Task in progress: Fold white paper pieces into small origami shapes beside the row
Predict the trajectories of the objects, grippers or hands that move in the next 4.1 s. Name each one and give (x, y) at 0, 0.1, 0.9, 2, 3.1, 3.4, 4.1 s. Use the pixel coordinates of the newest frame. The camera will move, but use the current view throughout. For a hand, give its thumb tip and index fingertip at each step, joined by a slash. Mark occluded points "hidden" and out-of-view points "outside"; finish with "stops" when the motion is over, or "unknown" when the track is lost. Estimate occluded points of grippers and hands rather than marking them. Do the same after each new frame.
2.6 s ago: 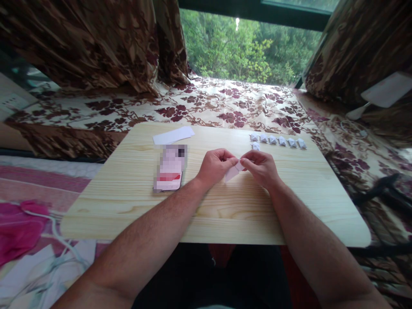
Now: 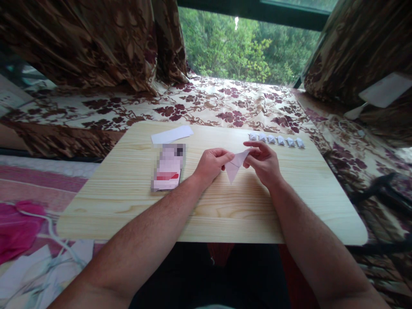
right hand: (245, 156)/(245, 145) (243, 157)/(243, 146) (243, 155)/(250, 149) (241, 159)/(243, 163) stops

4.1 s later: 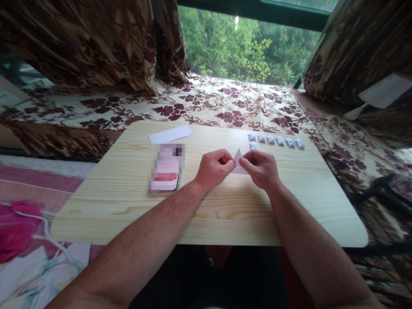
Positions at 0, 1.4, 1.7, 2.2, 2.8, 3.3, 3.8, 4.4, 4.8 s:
white origami paper: (238, 163) (237, 157) (238, 156) (239, 153) (238, 155) (239, 153) (236, 153) (235, 153) (235, 155)
left hand: (233, 162)/(232, 166) (233, 159)/(232, 161) (234, 158)/(233, 158) (234, 157)/(234, 156) (235, 156)/(234, 156) (232, 155)/(231, 155) (229, 152)/(228, 154) (229, 152)/(229, 154) (231, 154)/(231, 156)
right hand: (240, 161)/(242, 165) (242, 161)/(243, 165) (241, 161)/(241, 165) (237, 161)/(243, 168) (236, 161)/(246, 171) (235, 160)/(236, 167) (235, 159)/(236, 162) (235, 161)/(237, 155) (237, 159)/(235, 158)

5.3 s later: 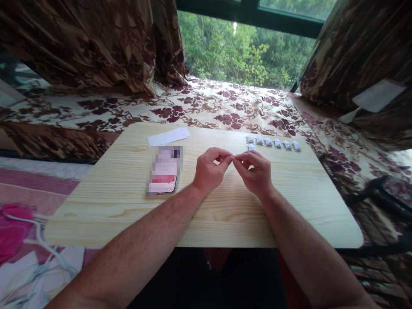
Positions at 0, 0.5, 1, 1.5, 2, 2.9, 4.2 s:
white origami paper: (233, 158) (234, 160) (233, 163) (234, 164) (234, 166) stops

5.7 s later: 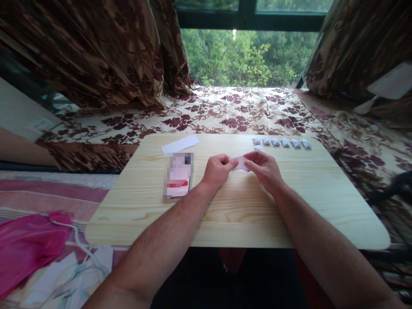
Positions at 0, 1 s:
left hand: (239, 161)/(232, 168) (238, 164)/(238, 156)

